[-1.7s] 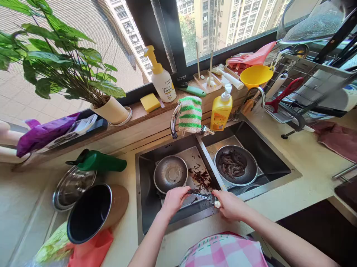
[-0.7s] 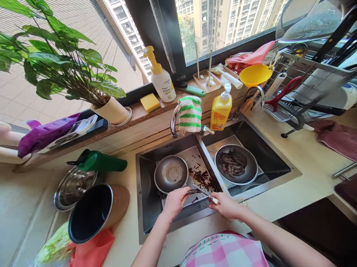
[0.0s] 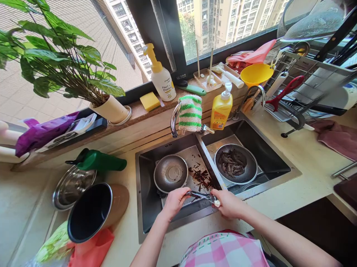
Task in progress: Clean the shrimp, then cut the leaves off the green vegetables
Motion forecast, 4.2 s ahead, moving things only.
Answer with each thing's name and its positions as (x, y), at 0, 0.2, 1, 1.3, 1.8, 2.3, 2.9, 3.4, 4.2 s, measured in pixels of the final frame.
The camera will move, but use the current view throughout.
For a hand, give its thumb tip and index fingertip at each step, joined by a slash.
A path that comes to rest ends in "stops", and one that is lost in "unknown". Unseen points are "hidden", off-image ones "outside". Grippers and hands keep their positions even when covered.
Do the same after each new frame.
white-handled kitchen shears: (211, 198) (210, 197) (207, 197) (209, 195) (210, 193) (206, 195) (204, 198) (203, 191) (223, 204)
raw shrimp: (194, 194) (193, 193) (192, 191) (190, 191) (190, 193) (190, 190) stops
left hand: (190, 196)/(192, 195) (189, 195)/(192, 194) (192, 195)/(192, 197) (189, 193)/(191, 195) (192, 194)/(193, 197) (191, 191)/(191, 196) (188, 190)/(191, 191) (187, 192)/(188, 188) (185, 194)/(186, 189)
right hand: (215, 205)/(214, 201) (213, 205)/(213, 202) (211, 202)/(210, 198) (216, 200)/(211, 194) (217, 197)/(211, 191) (213, 199)/(210, 193) (206, 204)/(207, 198) (204, 196)/(207, 192) (223, 212)/(224, 193)

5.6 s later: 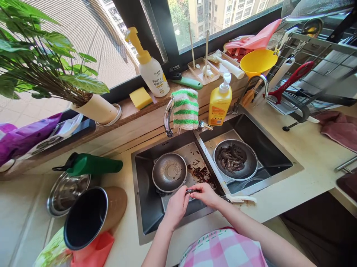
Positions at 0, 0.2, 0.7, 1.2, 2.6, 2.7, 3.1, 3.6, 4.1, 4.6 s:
raw shrimp: (191, 191) (191, 191) (191, 192) (187, 190) (187, 190) (187, 190) (189, 192) (190, 194) (188, 194) (173, 196)
left hand: (188, 195)/(190, 194) (188, 195)/(190, 195) (188, 195)/(190, 195) (186, 194)/(187, 192) (189, 192)/(189, 189) (189, 192)/(189, 189) (187, 193)/(189, 192) (187, 193)/(189, 193) (180, 193)/(182, 193) (170, 204)/(169, 200)
right hand: (189, 196)/(186, 192) (190, 197)/(187, 193) (189, 196)/(188, 195) (188, 195)/(186, 194) (189, 187)/(188, 191) (189, 187)/(188, 191) (189, 186)/(190, 190) (190, 185)/(191, 189) (195, 180)/(195, 184) (193, 177)/(190, 177)

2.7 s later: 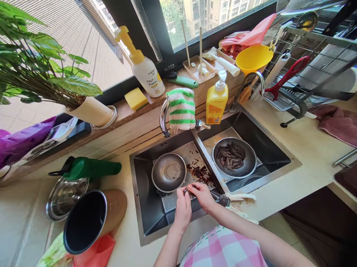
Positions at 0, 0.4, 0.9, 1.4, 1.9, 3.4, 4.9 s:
raw shrimp: (186, 190) (188, 192) (189, 194) (187, 194) (172, 197) hidden hidden
left hand: (188, 192)/(188, 189) (187, 193)/(189, 192) (186, 193)/(188, 193) (179, 194)/(182, 193) (169, 205)/(168, 201) (184, 179)/(185, 177) (201, 117)/(204, 123)
right hand: (188, 187)/(187, 191) (188, 186)/(189, 190) (189, 185)/(190, 189) (193, 179)/(194, 184) (192, 177)/(189, 177) (199, 142)/(200, 140) (193, 157)/(191, 157)

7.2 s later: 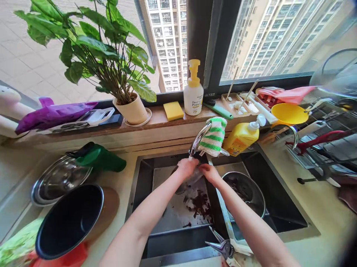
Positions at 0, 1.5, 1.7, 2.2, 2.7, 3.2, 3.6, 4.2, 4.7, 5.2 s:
white-handled kitchen shears: (226, 248) (226, 248) (226, 248) (226, 248) (226, 248) (226, 248) (229, 243) (196, 192) (189, 182) (183, 166)
perforated steel strainer bowl: (189, 177) (177, 182) (182, 174) (180, 176) (164, 170) (140, 186) (73, 195) (55, 219) (49, 225) (49, 225)
left hand: (194, 166)/(195, 166) (155, 183)/(164, 180) (168, 165)/(173, 165) (163, 179)/(156, 168) (148, 197)/(144, 180) (104, 226)/(96, 207) (44, 256)/(45, 244) outside (189, 175)/(187, 179) (183, 166)/(183, 166)
right hand: (198, 169)/(196, 169) (190, 163)/(186, 163) (194, 181)/(195, 166) (194, 183)/(194, 186) (185, 157)/(184, 156) (190, 180)/(194, 181) (242, 244)/(240, 240) (207, 202)/(211, 202) (196, 185)/(198, 187) (184, 166)/(184, 169)

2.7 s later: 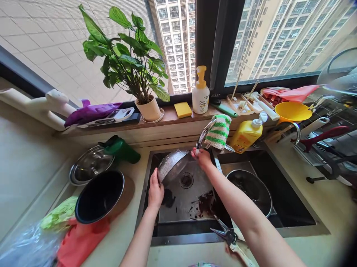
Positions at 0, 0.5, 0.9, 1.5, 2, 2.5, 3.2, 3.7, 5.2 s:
white-handled kitchen shears: (231, 237) (231, 237) (233, 234) (203, 185) (195, 176) (191, 161) (196, 164) (192, 160) (207, 180)
perforated steel strainer bowl: (173, 164) (153, 176) (100, 179) (85, 198) stops
left hand: (160, 184)/(157, 169) (127, 200)/(121, 184) (86, 216)/(87, 207) (51, 242)/(72, 234) (196, 168)/(194, 172) (190, 160)/(190, 161) (200, 166)/(198, 163) (195, 158)/(197, 159) (211, 177)/(208, 176)
right hand: (192, 151)/(192, 150) (197, 173)/(200, 174) (246, 233)/(244, 230) (213, 193)/(216, 193) (202, 177)/(204, 179) (191, 160)/(191, 163) (198, 170)/(198, 162) (196, 164)/(195, 157) (210, 178)/(207, 179)

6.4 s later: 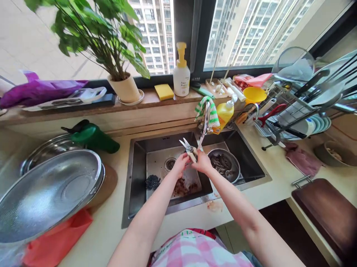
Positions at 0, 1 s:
white-handled kitchen shears: (190, 151) (198, 146)
left hand: (190, 156)/(189, 155) (193, 149)/(194, 148)
right hand: (194, 163)/(196, 150) (203, 145)/(201, 143)

